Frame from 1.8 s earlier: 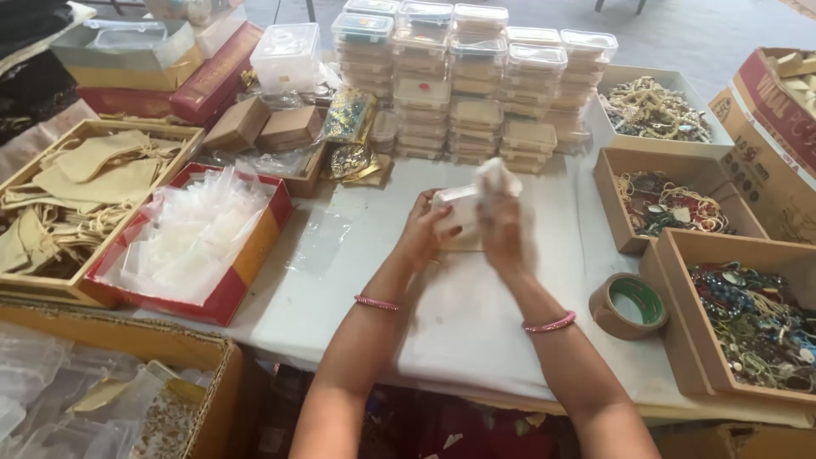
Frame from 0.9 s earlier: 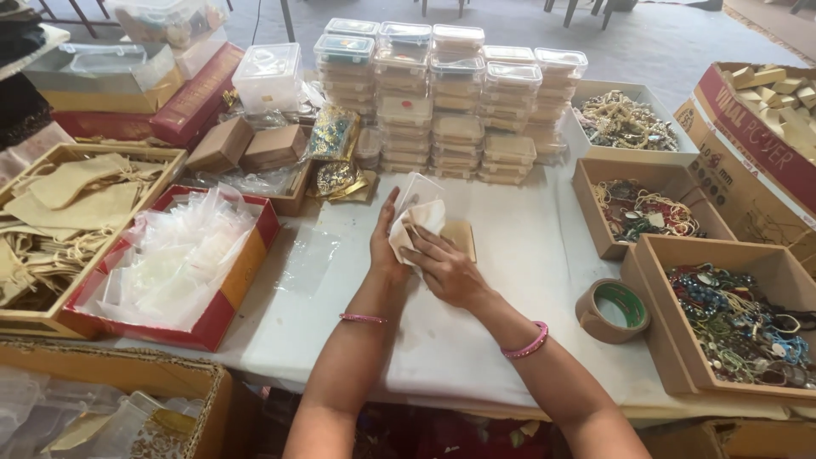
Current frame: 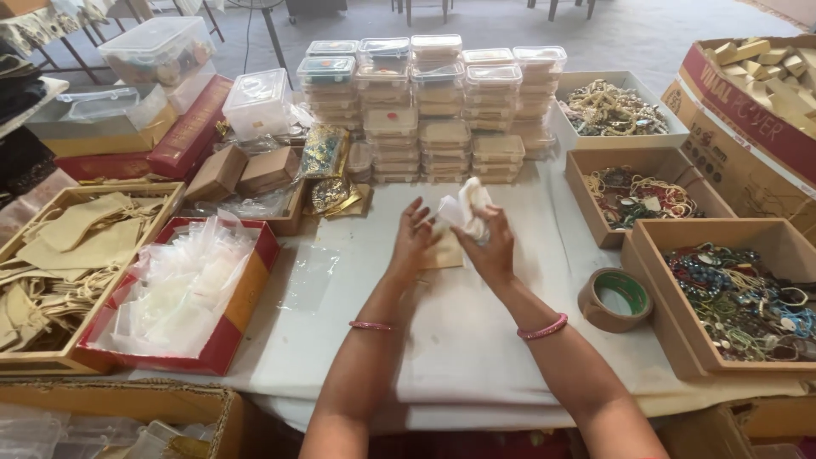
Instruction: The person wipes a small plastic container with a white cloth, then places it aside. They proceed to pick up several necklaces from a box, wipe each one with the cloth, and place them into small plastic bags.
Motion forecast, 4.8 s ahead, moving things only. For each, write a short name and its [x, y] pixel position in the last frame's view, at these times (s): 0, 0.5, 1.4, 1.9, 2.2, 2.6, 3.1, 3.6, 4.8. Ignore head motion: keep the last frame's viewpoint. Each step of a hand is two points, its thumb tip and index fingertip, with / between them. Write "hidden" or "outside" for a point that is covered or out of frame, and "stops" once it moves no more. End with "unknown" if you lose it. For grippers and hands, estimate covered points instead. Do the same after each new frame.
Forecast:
small clear plastic container: [449, 219] [435, 231] [430, 235] [420, 231] [421, 226] [424, 244] [424, 242] [425, 231] [443, 215]
white wiping cloth: [469, 209] [465, 200] [457, 205] [444, 218] [456, 208] [439, 221] [435, 223] [468, 203] [476, 196]
left hand: [427, 221]/[418, 200] [410, 205]/[433, 198] [406, 207]/[434, 200] [381, 208]/[421, 200] [382, 205]/[420, 197] [406, 210]/[434, 203] [407, 212]/[433, 205] [392, 208]/[426, 201] [463, 239]/[426, 190]
right hand: [457, 226]/[480, 209] [451, 229]/[454, 201] [450, 239]/[443, 209] [443, 256]/[429, 242] [457, 237]/[447, 224] [437, 255]/[422, 238] [440, 258]/[418, 241] [464, 235]/[448, 227] [477, 225]/[464, 205]

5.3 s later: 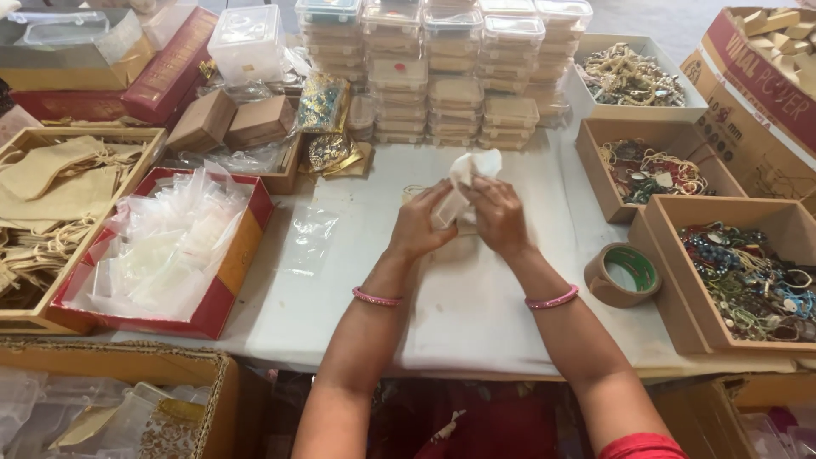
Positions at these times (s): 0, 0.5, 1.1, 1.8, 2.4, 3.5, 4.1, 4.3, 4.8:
white wiping cloth: [474, 170] [467, 177] [484, 167] [460, 183] [455, 187] [474, 174] [465, 181] [452, 187] [452, 185]
right hand: [471, 203]/[458, 187] [463, 209]/[453, 194] [480, 195]/[469, 179] [467, 212]/[451, 195] [460, 213]/[449, 200] [477, 202]/[464, 181] [469, 210]/[457, 187] [451, 224]/[438, 215] [458, 219]/[443, 205]

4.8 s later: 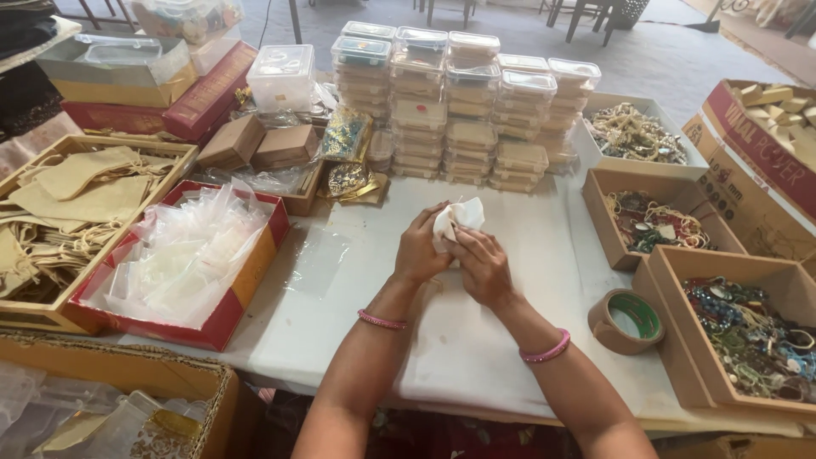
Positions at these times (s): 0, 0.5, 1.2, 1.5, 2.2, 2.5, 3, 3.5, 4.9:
white wiping cloth: [459, 218] [460, 221] [456, 220] [456, 219] [453, 221] [487, 210] [478, 228] stops
right hand: [464, 251]/[450, 236] [460, 251]/[448, 236] [460, 250]/[446, 232] [460, 250]/[445, 233] [459, 254]/[443, 241] [490, 236]/[476, 219] stops

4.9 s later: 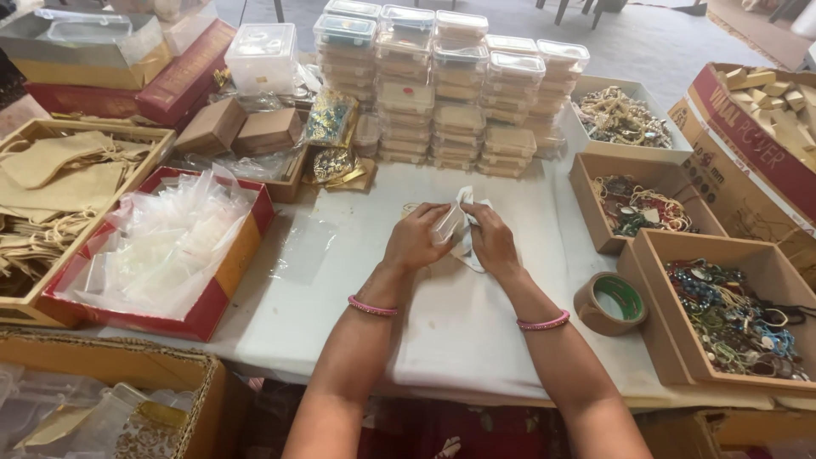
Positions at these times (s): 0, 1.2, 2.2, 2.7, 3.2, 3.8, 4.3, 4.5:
small clear plastic container: [449, 223] [447, 221] [442, 220] [419, 203] [420, 219] [421, 208] [419, 218] [434, 218]
white wiping cloth: [468, 219] [469, 220] [470, 193] [462, 241] [438, 207] [433, 218] [436, 205] [469, 189]
left hand: [453, 238]/[449, 205] [454, 236]/[448, 203] [446, 237]/[443, 199] [407, 195]/[407, 174] [392, 184]/[433, 181] [386, 185]/[420, 181] [400, 190]/[429, 187] [414, 197]/[437, 189]
right hand: [478, 224]/[465, 203] [476, 223]/[463, 202] [461, 226]/[452, 212] [470, 226]/[462, 203] [429, 257]/[414, 227] [439, 255]/[423, 241] [430, 253]/[414, 228] [457, 226]/[452, 192]

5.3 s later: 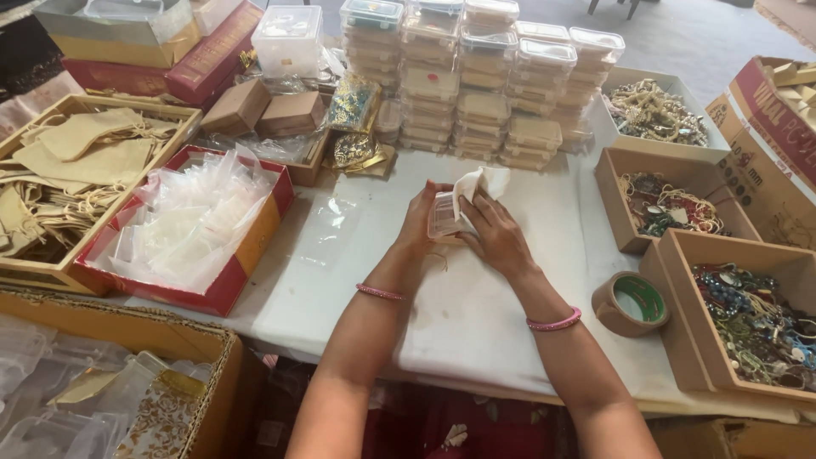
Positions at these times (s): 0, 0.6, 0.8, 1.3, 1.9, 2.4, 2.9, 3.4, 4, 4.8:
small clear plastic container: [447, 214] [473, 211] [476, 206] [468, 187] [468, 194] [464, 188] [469, 185] [476, 198] [449, 175] [464, 186]
white wiping cloth: [478, 187] [502, 189] [518, 179] [483, 189] [496, 181] [452, 210] [464, 205] [465, 225] [466, 201] [470, 205]
left hand: [427, 180]/[456, 187] [477, 231]/[465, 181] [469, 217]/[468, 191] [438, 187]/[468, 188] [440, 188]/[475, 182] [412, 179]/[446, 164] [445, 194]/[457, 177] [460, 207]/[469, 196] [435, 187]/[454, 186] [458, 200]/[465, 185]
right hand: [459, 236]/[461, 198] [499, 219]/[492, 198] [497, 213]/[498, 185] [455, 232]/[454, 198] [467, 219]/[476, 184] [455, 241]/[443, 223] [455, 238]/[444, 221] [457, 223]/[465, 208] [459, 218]/[466, 193] [459, 219]/[467, 189]

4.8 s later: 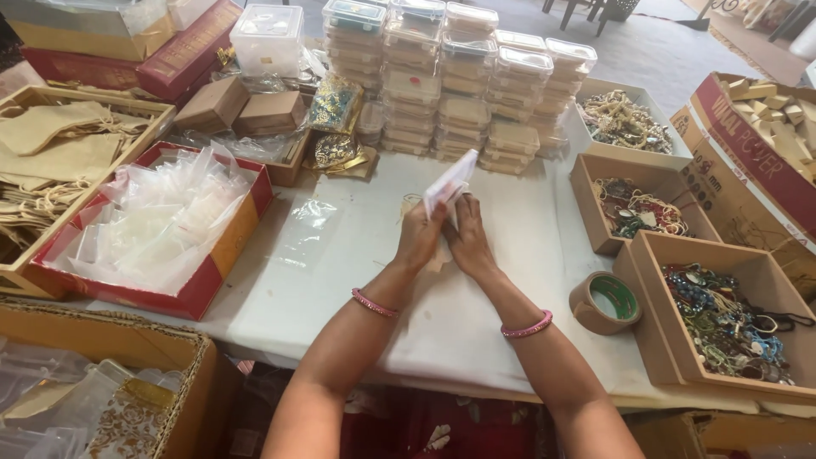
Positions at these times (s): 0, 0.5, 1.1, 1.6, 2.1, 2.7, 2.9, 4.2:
small clear plastic container: [449, 189] [440, 190] [427, 193] [417, 201] [409, 196] [429, 211] [452, 202] [439, 190]
white wiping cloth: [455, 208] [448, 269] [474, 209] [436, 209] [431, 208] [463, 195] [492, 188] [469, 207]
left hand: [444, 203]/[450, 188] [429, 197]/[436, 195] [442, 199]/[381, 168] [386, 186]/[434, 182] [398, 194]/[421, 186] [402, 191]/[454, 188] [445, 207]/[465, 196] [429, 195]/[447, 181]
right hand: [444, 222]/[452, 192] [438, 244]/[423, 236] [469, 212]/[480, 191] [421, 242]/[425, 210] [415, 249]/[423, 204] [430, 239]/[437, 196] [464, 216]/[485, 176] [455, 217]/[462, 197]

